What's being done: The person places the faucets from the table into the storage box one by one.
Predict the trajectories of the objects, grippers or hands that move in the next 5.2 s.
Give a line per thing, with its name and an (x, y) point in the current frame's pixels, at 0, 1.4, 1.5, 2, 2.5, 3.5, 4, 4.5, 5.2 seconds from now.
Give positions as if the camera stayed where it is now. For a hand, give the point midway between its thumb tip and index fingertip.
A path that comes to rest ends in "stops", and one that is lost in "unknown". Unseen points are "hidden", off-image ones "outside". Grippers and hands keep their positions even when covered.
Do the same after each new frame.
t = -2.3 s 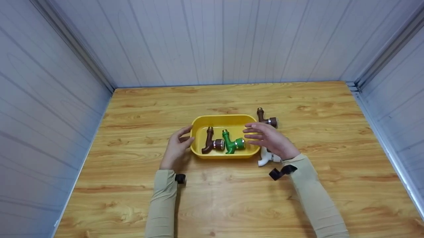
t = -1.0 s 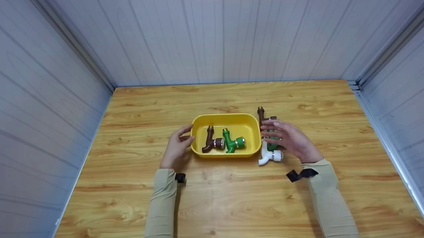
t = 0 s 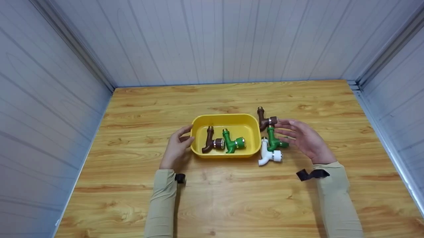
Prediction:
right hand: (281, 120) (297, 123) (296, 124) (293, 127) (289, 129) (285, 132) (284, 135) stops

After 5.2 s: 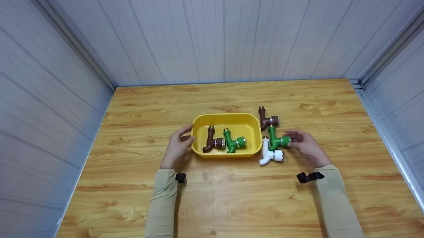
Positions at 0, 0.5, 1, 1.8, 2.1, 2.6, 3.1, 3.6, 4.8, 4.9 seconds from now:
right hand: (284, 137) (286, 136) (287, 136) (286, 137) (286, 137) (289, 136) (292, 135) (293, 134) (287, 132) (286, 131)

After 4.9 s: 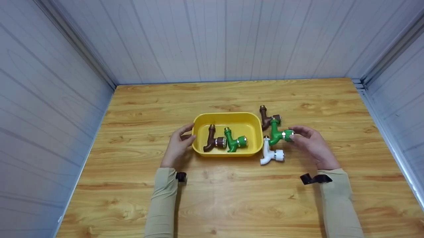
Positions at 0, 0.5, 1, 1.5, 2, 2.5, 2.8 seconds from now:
green plastic faucet: (279, 135) (270, 136) (267, 133) (261, 132) (255, 132) (250, 133) (246, 134)
right hand: (287, 131) (279, 132) (275, 130) (269, 129) (263, 128) (257, 129) (254, 130)

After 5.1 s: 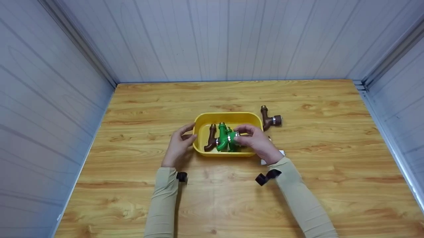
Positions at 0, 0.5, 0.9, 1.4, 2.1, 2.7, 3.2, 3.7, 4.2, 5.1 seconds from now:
green plastic faucet: (226, 138) (224, 140) (222, 140) (219, 140) (217, 140) (216, 141) (216, 140) (216, 141) (211, 140) (211, 140)
right hand: (232, 134) (228, 135) (226, 136) (223, 136) (222, 137) (222, 138) (223, 134) (225, 132) (229, 131) (234, 128)

